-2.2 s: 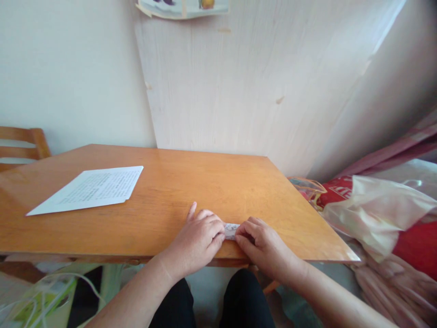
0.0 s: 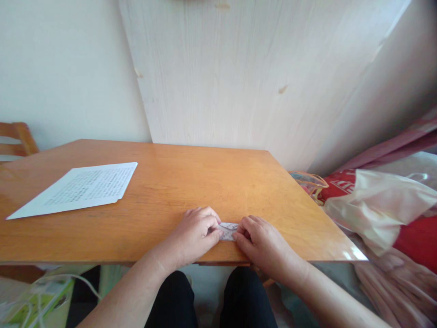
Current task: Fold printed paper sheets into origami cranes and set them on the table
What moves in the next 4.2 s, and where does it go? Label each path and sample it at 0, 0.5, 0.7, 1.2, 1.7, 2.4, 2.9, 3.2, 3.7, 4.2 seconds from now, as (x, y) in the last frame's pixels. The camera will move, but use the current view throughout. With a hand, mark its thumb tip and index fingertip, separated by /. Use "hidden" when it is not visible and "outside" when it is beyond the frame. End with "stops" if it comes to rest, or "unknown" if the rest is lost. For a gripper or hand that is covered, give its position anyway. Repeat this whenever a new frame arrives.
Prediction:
left hand: (222, 229)/(219, 238) (220, 229)/(218, 239) (218, 230)/(216, 241) (213, 233)/(216, 234) (218, 231)/(222, 233) (220, 234)/(233, 238) stops
right hand: (240, 234)/(242, 239) (239, 234)/(243, 240) (239, 235)/(243, 240) (240, 235)/(243, 239) (240, 235)/(244, 240) (240, 233)/(244, 240) (245, 238)/(253, 236) (254, 238)/(261, 238) (248, 246)/(239, 245) (235, 256)/(232, 254)

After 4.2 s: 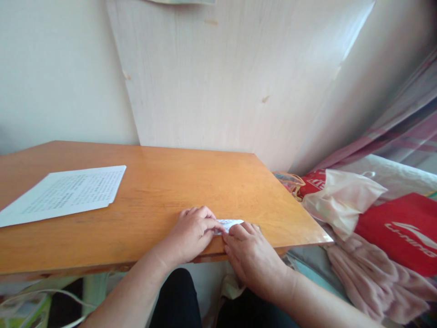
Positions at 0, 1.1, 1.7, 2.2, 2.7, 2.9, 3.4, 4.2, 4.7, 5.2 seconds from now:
folded white origami paper: (226, 225) (215, 226) (213, 226) (213, 226) (214, 227) (215, 227) (219, 226) (227, 227) (229, 226) (233, 226)
left hand: (214, 229)/(225, 233) (205, 232)/(211, 235) (201, 231)/(206, 234) (202, 230)/(206, 235) (205, 229)/(207, 231) (209, 227)/(205, 230) (209, 228)/(203, 233) (220, 228)/(229, 226) stops
right hand: (229, 248)/(226, 247) (220, 231)/(225, 228) (214, 232)/(223, 224) (210, 231)/(223, 222) (224, 228)/(226, 229) (221, 232)/(226, 232) (227, 234)/(234, 229) (231, 235)/(236, 238) (243, 235)/(249, 237) (252, 236)/(257, 237)

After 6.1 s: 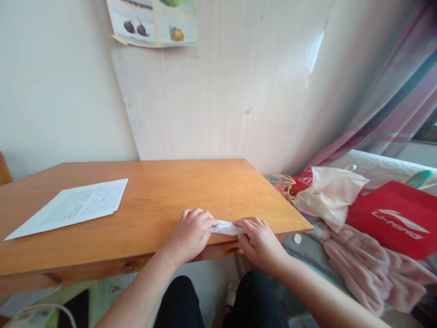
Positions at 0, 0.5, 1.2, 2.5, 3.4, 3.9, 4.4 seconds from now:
folded white origami paper: (225, 228) (216, 239) (215, 237) (216, 236) (215, 235) (216, 235) (218, 215)
left hand: (212, 228)/(220, 228) (209, 234)/(218, 229) (207, 236)/(213, 234) (208, 245)/(214, 237) (208, 243)/(213, 236) (208, 242)/(213, 236) (210, 221)/(213, 223)
right hand: (242, 236)/(234, 229) (235, 244)/(227, 242) (225, 237)/(214, 236) (229, 245)/(216, 237) (227, 244)/(216, 235) (226, 244)/(216, 236) (222, 222)/(219, 225)

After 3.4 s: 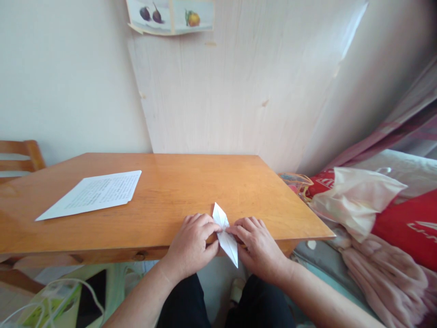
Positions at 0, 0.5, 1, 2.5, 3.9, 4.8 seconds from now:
folded white origami paper: (225, 233) (225, 233) (230, 213) (226, 241) (232, 227) (236, 230)
left hand: (217, 241)/(223, 234) (218, 240)/(223, 234) (221, 219)/(224, 221) (227, 235)/(226, 235) (229, 242)/(228, 243) (228, 246)/(232, 246)
right hand: (237, 244)/(226, 234) (237, 244)/(226, 235) (234, 221)/(230, 224) (227, 236)/(231, 244) (234, 233)/(239, 236) (233, 236)/(240, 239)

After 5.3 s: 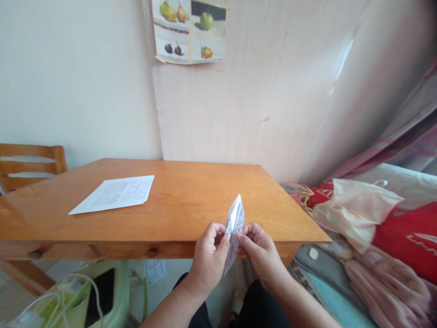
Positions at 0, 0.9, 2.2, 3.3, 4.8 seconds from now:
folded white origami paper: (234, 232) (233, 237) (231, 238) (232, 244) (239, 234)
left hand: (230, 235)/(230, 236) (231, 232)/(224, 227) (230, 234)/(224, 233) (230, 238)/(228, 237) (237, 249)/(238, 243)
right hand: (239, 234)/(243, 239) (239, 232)/(239, 239) (240, 234)/(238, 243) (242, 241)/(238, 248) (238, 240)/(238, 237)

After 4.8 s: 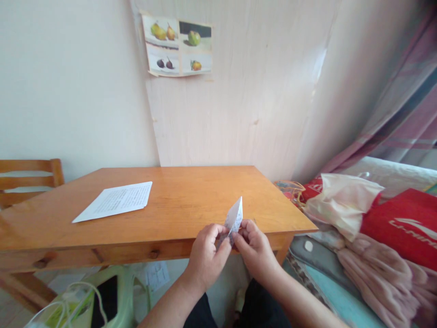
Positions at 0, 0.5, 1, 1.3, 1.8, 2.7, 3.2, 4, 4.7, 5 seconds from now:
folded white origami paper: (233, 228) (230, 227) (226, 230) (221, 230) (219, 228) (206, 235) (211, 238) (211, 249) (223, 239) (223, 239)
left hand: (231, 240)/(232, 236) (229, 231)/(227, 235) (224, 231)/(224, 228) (221, 229)/(221, 229) (219, 230)/(219, 226) (210, 227)/(213, 226) (209, 228)/(212, 227) (215, 236)/(214, 244) (219, 235)/(222, 234) (220, 235)/(221, 233)
right hand: (232, 233)/(232, 231) (230, 233)/(230, 231) (229, 234)/(229, 229) (229, 237)/(229, 231) (221, 243)/(223, 241) (215, 250)/(213, 250) (226, 236)/(224, 243) (217, 247)/(221, 253) (229, 235)/(231, 245) (229, 235)/(232, 236)

